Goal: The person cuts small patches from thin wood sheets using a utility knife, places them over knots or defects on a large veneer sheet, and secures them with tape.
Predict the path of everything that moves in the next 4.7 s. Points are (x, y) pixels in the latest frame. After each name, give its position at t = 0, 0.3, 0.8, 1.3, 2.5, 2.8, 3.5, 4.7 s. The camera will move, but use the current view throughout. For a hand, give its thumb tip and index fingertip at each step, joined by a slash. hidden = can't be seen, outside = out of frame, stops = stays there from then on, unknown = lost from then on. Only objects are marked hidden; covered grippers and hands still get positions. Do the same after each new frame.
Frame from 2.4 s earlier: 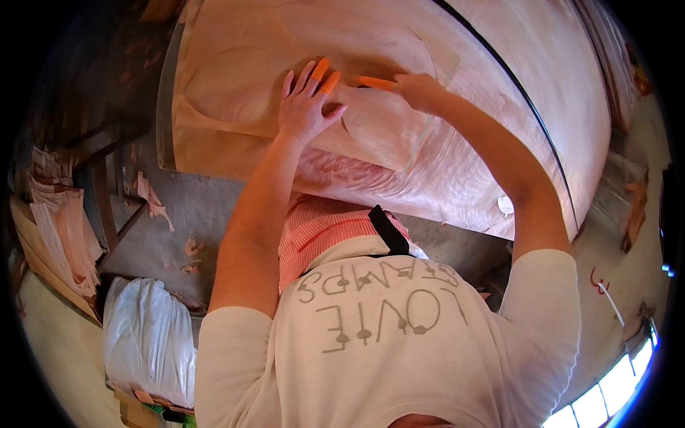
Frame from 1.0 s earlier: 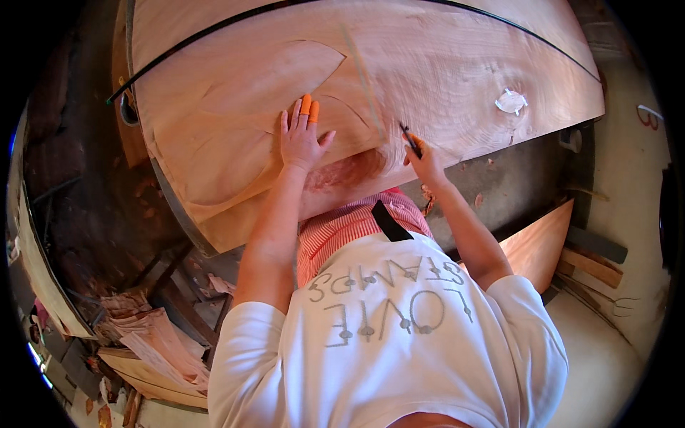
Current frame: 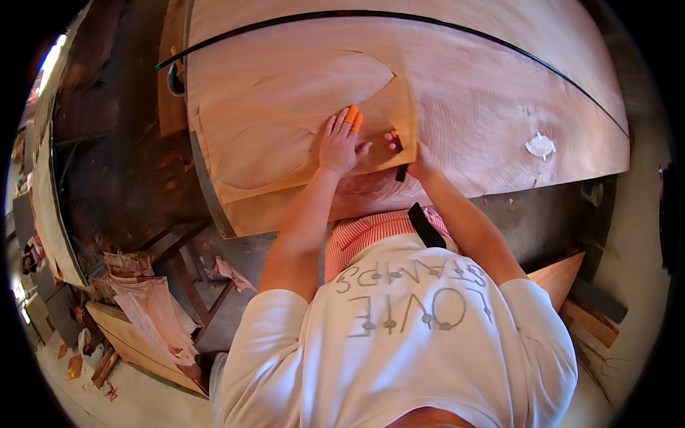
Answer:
black utility knife: (400, 156) (399, 157) (399, 155) (401, 143) (466, 238) (476, 232) (460, 226) (351, 119)
thin veneer offcut sheet: (305, 126) (300, 126) (304, 128) (240, 42) (241, 65) stops
left hand: (365, 144)/(356, 115) (317, 136)/(311, 112) (273, 107)/(272, 106) (294, 76)/(286, 55) (349, 163)/(341, 138) (347, 163)/(339, 138) (345, 162)/(338, 137) (332, 154)/(328, 136)
right hand: (403, 129)/(391, 129) (401, 131)/(389, 132) (392, 132)/(383, 131) (397, 133)/(387, 135) (458, 246)/(456, 249) (465, 243)/(463, 245) (459, 236)/(458, 230) (340, 131)/(344, 125)

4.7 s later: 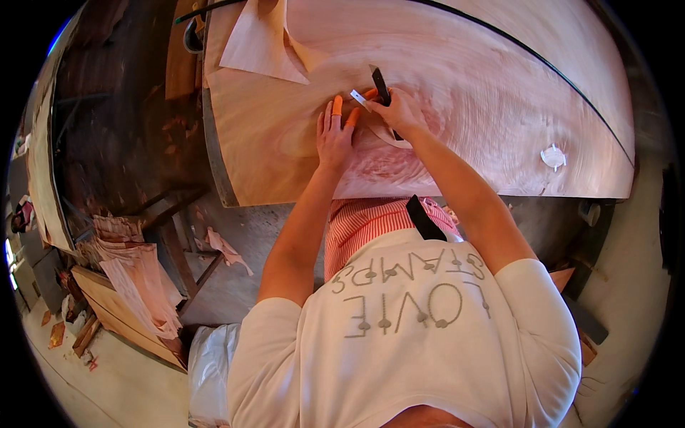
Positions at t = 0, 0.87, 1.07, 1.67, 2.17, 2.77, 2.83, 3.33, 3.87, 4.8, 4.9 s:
black utility knife: (384, 96) (354, 95) (378, 76) (449, 131) (441, 135) (569, 175) (598, 188) hidden (650, 214) (658, 189) (658, 187)
white tape strip: (359, 97) hidden hidden (344, 104) stops
left hand: (358, 129)/(357, 110) (361, 130)/(351, 103) (365, 129)/(355, 102) (414, 172)/(418, 145) (418, 172)/(427, 147) (418, 181)/(422, 162) (417, 179)/(421, 160) (413, 171)/(412, 155) (419, 171)/(416, 156) stops
right hand: (371, 106)/(376, 101) (368, 105)/(370, 98) (387, 85)/(387, 79) (436, 142)/(440, 137) (433, 143)/(440, 142) (567, 169)/(562, 166) (599, 185)/(597, 181) unknown

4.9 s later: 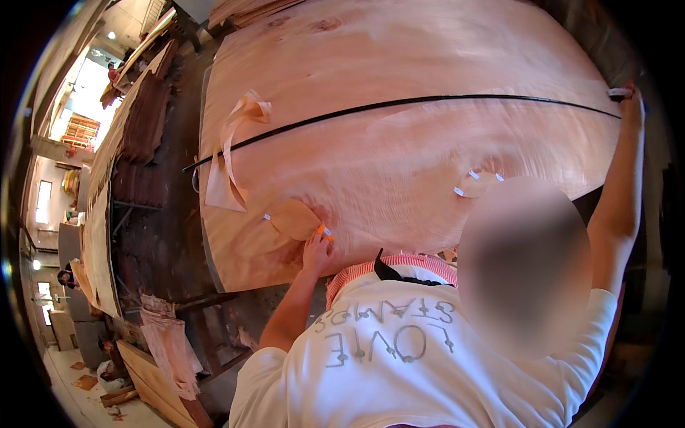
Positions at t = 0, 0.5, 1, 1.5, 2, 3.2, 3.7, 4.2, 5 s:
black utility knife: (619, 94) (487, 162) (365, 228) (318, 205) (314, 193) (330, 248) (346, 234) (315, 234) (305, 218)
long white tape strip: hidden hidden (345, 239) (300, 218) (311, 224) (309, 253) (321, 239) (285, 228) (288, 232)
left hand: (336, 250)/(331, 241) (330, 245)/(326, 237) (304, 231)/(298, 214) (302, 230)/(297, 212) (303, 219)/(304, 207) (312, 261)/(311, 243) (313, 259)/(313, 240) (293, 254)/(286, 234) (298, 258)/(288, 240)
right hand: (626, 81)/(622, 76) (479, 156)/(481, 166) (353, 234)/(353, 220) (306, 206)/(310, 197) (311, 201)/(318, 188) (319, 252)/(322, 257) (339, 245)/(345, 247) (302, 235)/(307, 239) (305, 228)/(311, 227)

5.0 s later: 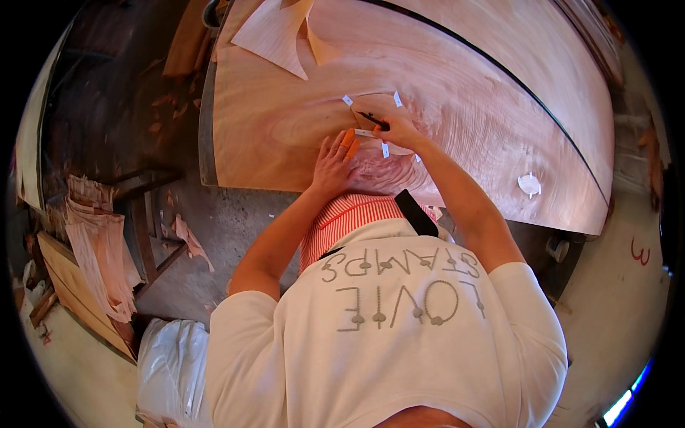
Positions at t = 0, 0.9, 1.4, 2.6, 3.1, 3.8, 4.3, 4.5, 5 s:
black utility knife: (377, 122) (393, 124) (398, 179) (294, 167) (293, 163) (277, 101) (211, 80) (227, 75) outside
thin veneer offcut sheet: (280, 32) (280, 32) (280, 32) (327, 10) outside outside stops
leaf-shaped veneer patch: (378, 113) (378, 113) (378, 113) (378, 113) (378, 113) (378, 113) (378, 113) (378, 113) (376, 71)
long black rod: (476, 51) (476, 51) (476, 51) (476, 51) (476, 51) (400, 48) (388, 140) (388, 138) (379, 143)
large veneer sheet: (455, 118) (455, 118) (455, 118) (455, 118) (455, 118) (455, 118) (426, 115) (430, 119) (413, 94)
white tape strip: (348, 101) (348, 101) (348, 101) (348, 101) (348, 101) (348, 101) (348, 101) (346, 86) (341, 42)
long white tape strip: (364, 133) (369, 134) (372, 134) (372, 134) (372, 134) (372, 134) (372, 134) (372, 134) (356, 74)
left hand: (358, 168)/(357, 141) (366, 161)/(365, 134) (312, 170)/(315, 141) (281, 33)/(287, 10) outside (224, 26)/(216, 21) (201, 134)/(202, 134) (195, 141)/(196, 142) (190, 133)/(194, 131)
right hand: (374, 134)/(378, 134) (387, 134)/(395, 126) (395, 178)/(395, 176) (302, 151)/(291, 153) (303, 149)/(290, 153) (277, 90)/(268, 91) (205, 87)/(215, 85) (223, 78)/(230, 77) (215, 0)/(222, 2)

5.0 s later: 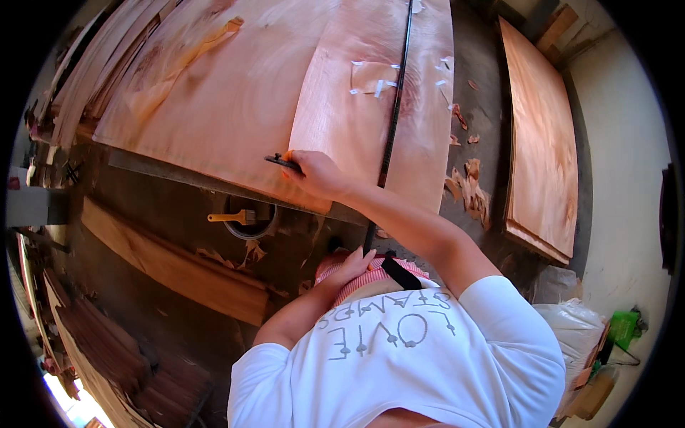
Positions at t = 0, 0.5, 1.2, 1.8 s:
black utility knife: (287, 164) (494, 200) (446, 221) (454, 228)
long black rod: (396, 107) (363, 221) (371, 235) (422, 255)
large veneer sheet: (385, 64) (429, 95) (438, 85) (454, 70)
left hand: (374, 251)/(368, 253) (379, 242)/(377, 248) (402, 234)/(398, 238) (430, 259)/(428, 251)
right hand: (289, 171)/(290, 169) (487, 201)/(484, 205) (443, 227)/(441, 224) (444, 224)/(447, 221)

